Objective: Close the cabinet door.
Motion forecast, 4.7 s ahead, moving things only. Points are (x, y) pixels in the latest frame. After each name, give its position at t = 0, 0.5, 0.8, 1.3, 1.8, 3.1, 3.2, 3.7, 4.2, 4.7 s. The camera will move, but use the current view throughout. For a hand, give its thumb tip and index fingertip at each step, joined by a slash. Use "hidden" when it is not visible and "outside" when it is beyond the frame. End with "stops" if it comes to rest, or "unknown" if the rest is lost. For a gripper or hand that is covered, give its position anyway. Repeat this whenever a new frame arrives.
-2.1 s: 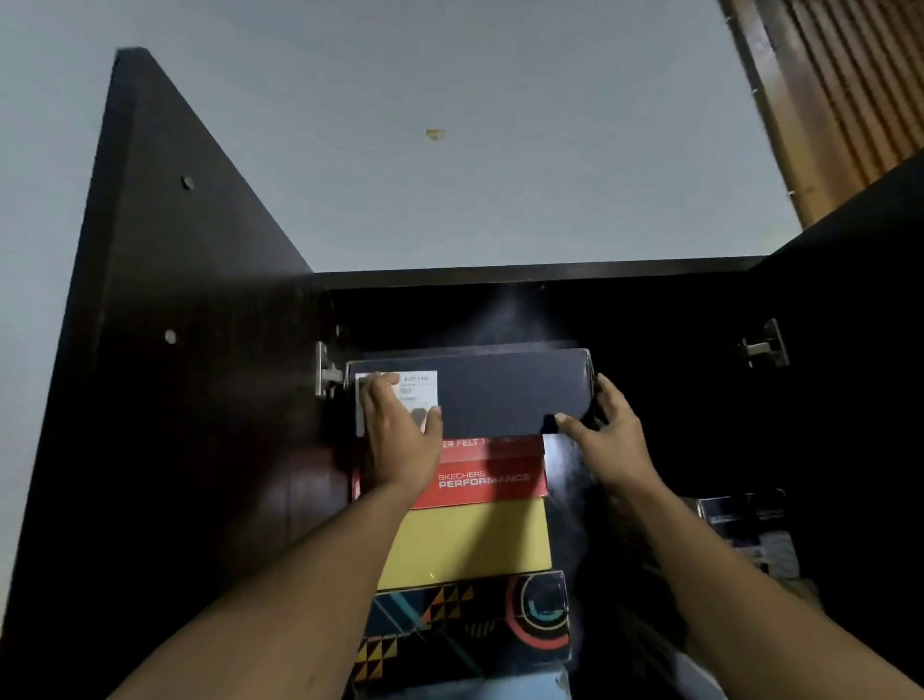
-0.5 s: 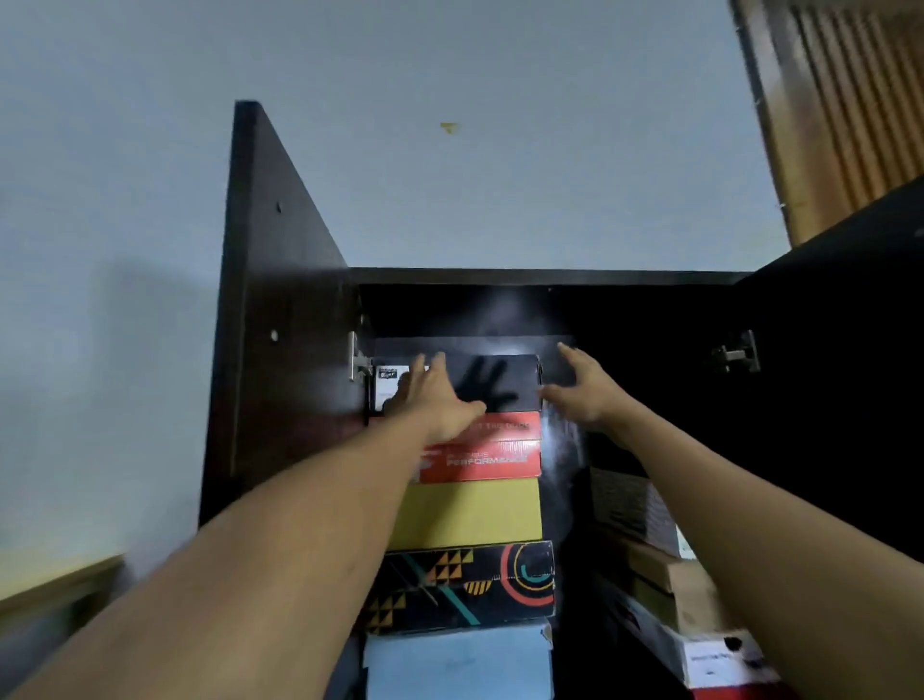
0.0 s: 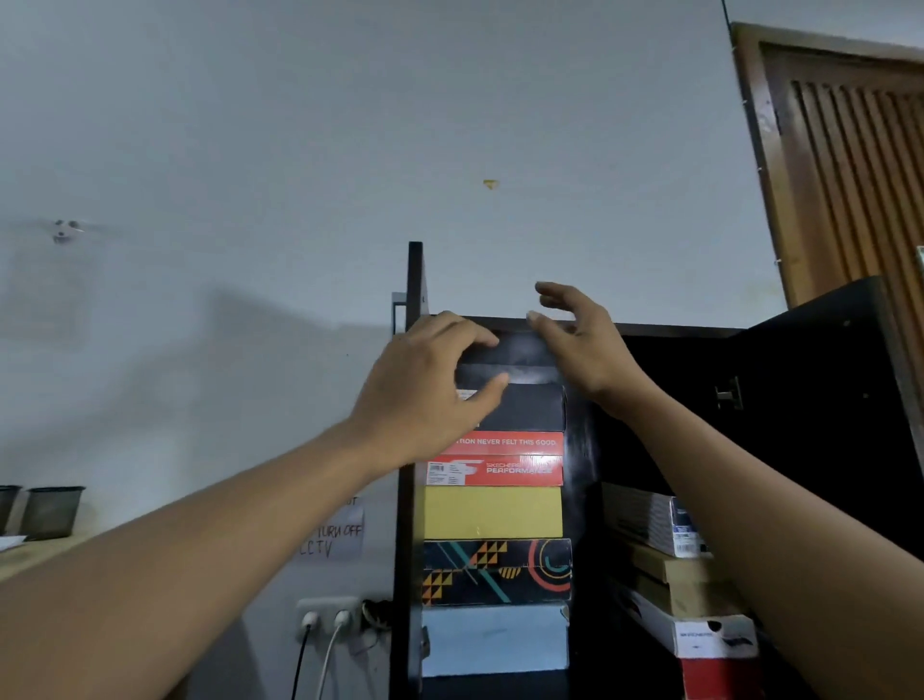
dark wooden cabinet door: (411, 491) (404, 481) (445, 507) (513, 507) (492, 511) outside stops
dark wooden cabinet door: (830, 469) (830, 469) (830, 469) (830, 469) (830, 469) (835, 579) (804, 570) (693, 537) (673, 526) (675, 540)
left hand: (507, 374)/(493, 338) (434, 420)/(415, 360) (500, 440)/(479, 371) (530, 531)/(554, 456) (502, 545)/(524, 484) outside/(918, 467) (904, 506)/(877, 471) (655, 500)/(653, 466) (603, 509)/(601, 470) (604, 532)/(601, 486)
right hand: (530, 311)/(537, 282) (406, 337)/(406, 302) (476, 348)/(478, 311) (598, 455)/(605, 409) (557, 519)/(572, 483) outside/(919, 561) (885, 557)/(879, 562) (644, 540)/(665, 506) (605, 564)/(628, 512) (627, 578)/(637, 520)

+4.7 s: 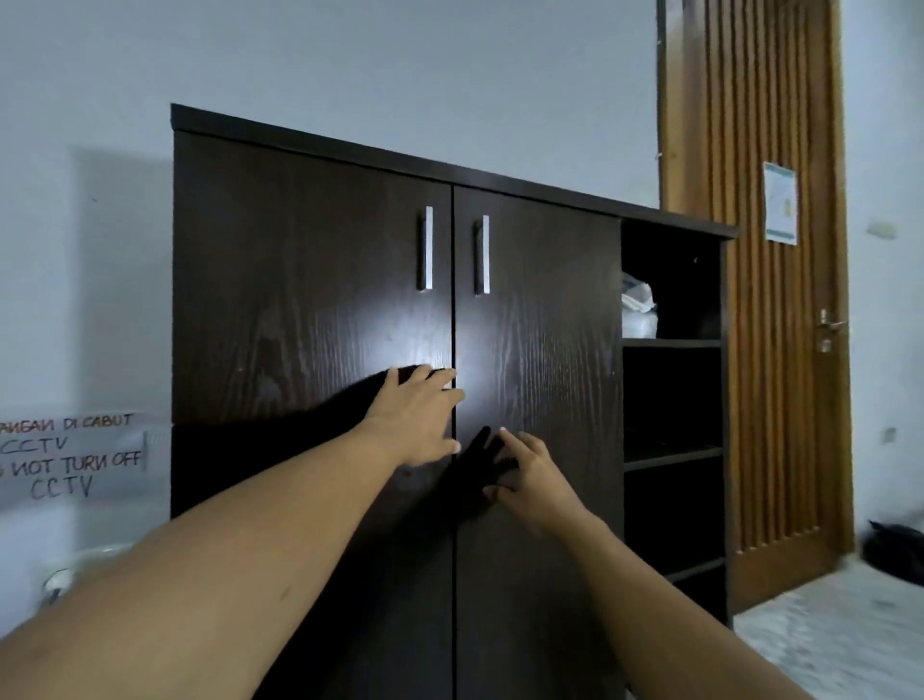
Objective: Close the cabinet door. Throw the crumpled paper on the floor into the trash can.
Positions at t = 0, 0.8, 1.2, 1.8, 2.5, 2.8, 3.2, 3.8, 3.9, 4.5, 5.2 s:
dark wooden cabinet door: (539, 440) outside stops
left hand: (462, 441)/(463, 385) outside outside outside outside outside outside outside outside outside outside
right hand: (485, 491)/(502, 423) outside outside outside outside outside outside outside outside outside outside

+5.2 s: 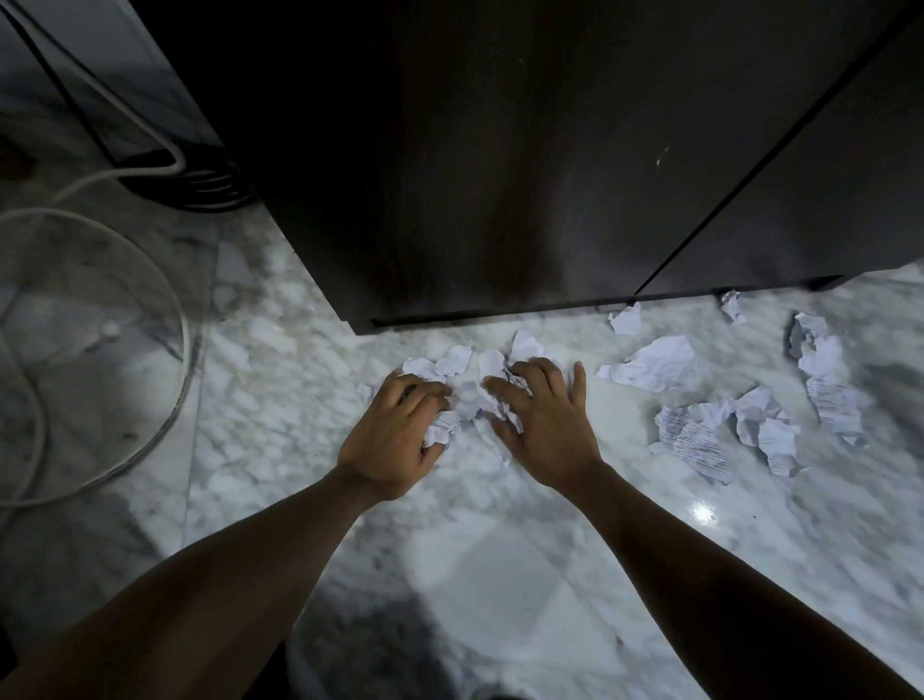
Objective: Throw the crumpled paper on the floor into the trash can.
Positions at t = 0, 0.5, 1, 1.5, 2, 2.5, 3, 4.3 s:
bunch of crumpled white paper: (427, 397) (428, 401) (430, 409) (427, 428) (425, 426) (424, 433) (425, 414) outside
bunch of crumpled white paper: (513, 393) (520, 404) (516, 421) (517, 424) (517, 418) (519, 428) (531, 420) hidden
left hand: (445, 435)/(444, 405) (438, 432)/(439, 378) (436, 430)/(450, 378) (444, 415)/(425, 417) (421, 421)/(453, 409) (451, 424)/(444, 424) (439, 413)/(439, 411) outside
right hand: (493, 410)/(494, 380) (523, 414)/(500, 377) (516, 402)/(508, 385) (486, 429)/(508, 396) (505, 413)/(503, 391) (499, 416)/(507, 410) (518, 399)/(525, 411) unknown

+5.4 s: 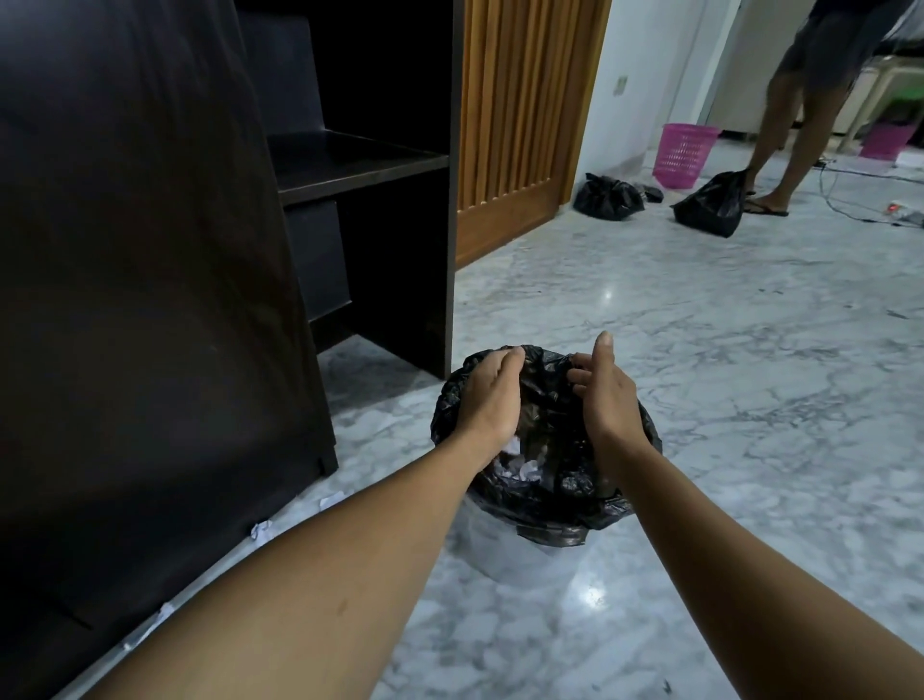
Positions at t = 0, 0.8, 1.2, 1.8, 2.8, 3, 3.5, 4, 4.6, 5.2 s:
bunch of crumpled white paper: (218, 639) (218, 639) (218, 639) outside (215, 694) outside outside outside outside outside
bunch of crumpled white paper: (249, 654) (249, 654) (249, 654) (256, 654) (264, 577) (265, 577) (256, 639) (272, 650) outside (242, 697)
left hand: (517, 349)/(528, 361) (293, 474)/(279, 448) outside/(191, 613) outside outside/(188, 672) outside/(184, 672) outside outside outside outside
right hand: (609, 335)/(574, 354) (344, 444)/(357, 434) (300, 606)/(327, 521) outside/(266, 614) (224, 629)/(249, 543) (232, 623)/(249, 554) (226, 690)/(256, 640) (208, 595)/(248, 537) outside/(261, 644) outside

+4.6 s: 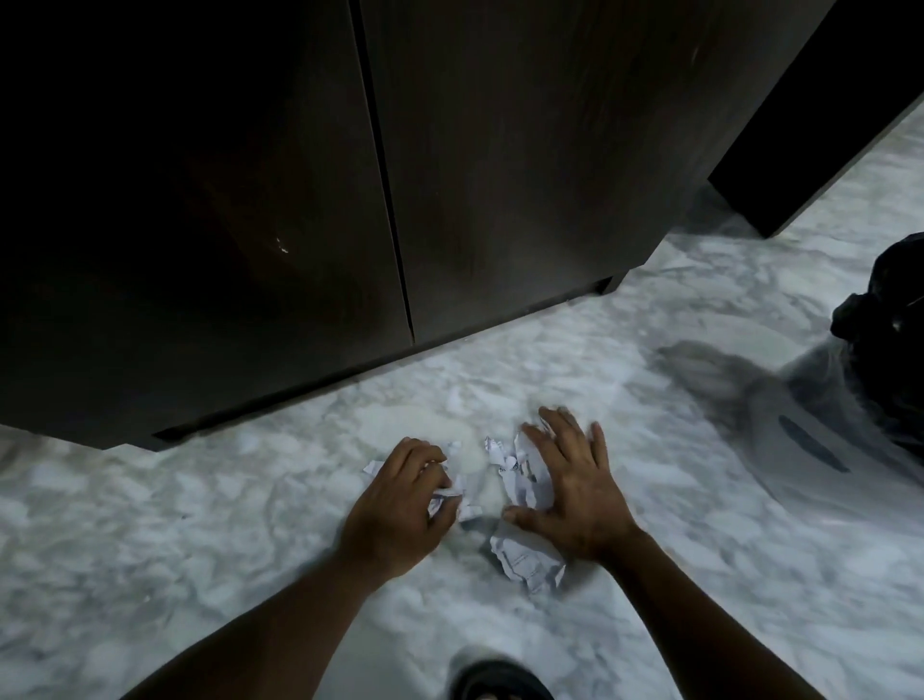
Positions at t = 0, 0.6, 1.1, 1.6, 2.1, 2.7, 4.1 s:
bunch of crumpled white paper: (435, 479) (436, 479) (433, 485) (434, 480) (424, 482) (416, 483) outside
bunch of crumpled white paper: (527, 498) (517, 460) (510, 455) (512, 457) (519, 462) (517, 479) outside
left hand: (458, 488)/(445, 484) (452, 489)/(459, 477) (453, 488)/(454, 480) (439, 492)/(465, 457) (463, 492)/(455, 480) (449, 476)/(442, 488) outside
right hand: (500, 506)/(524, 422) (494, 481)/(501, 458) (497, 461)/(502, 452) (512, 459)/(487, 420) (507, 446)/(511, 450) (497, 469)/(515, 470) outside

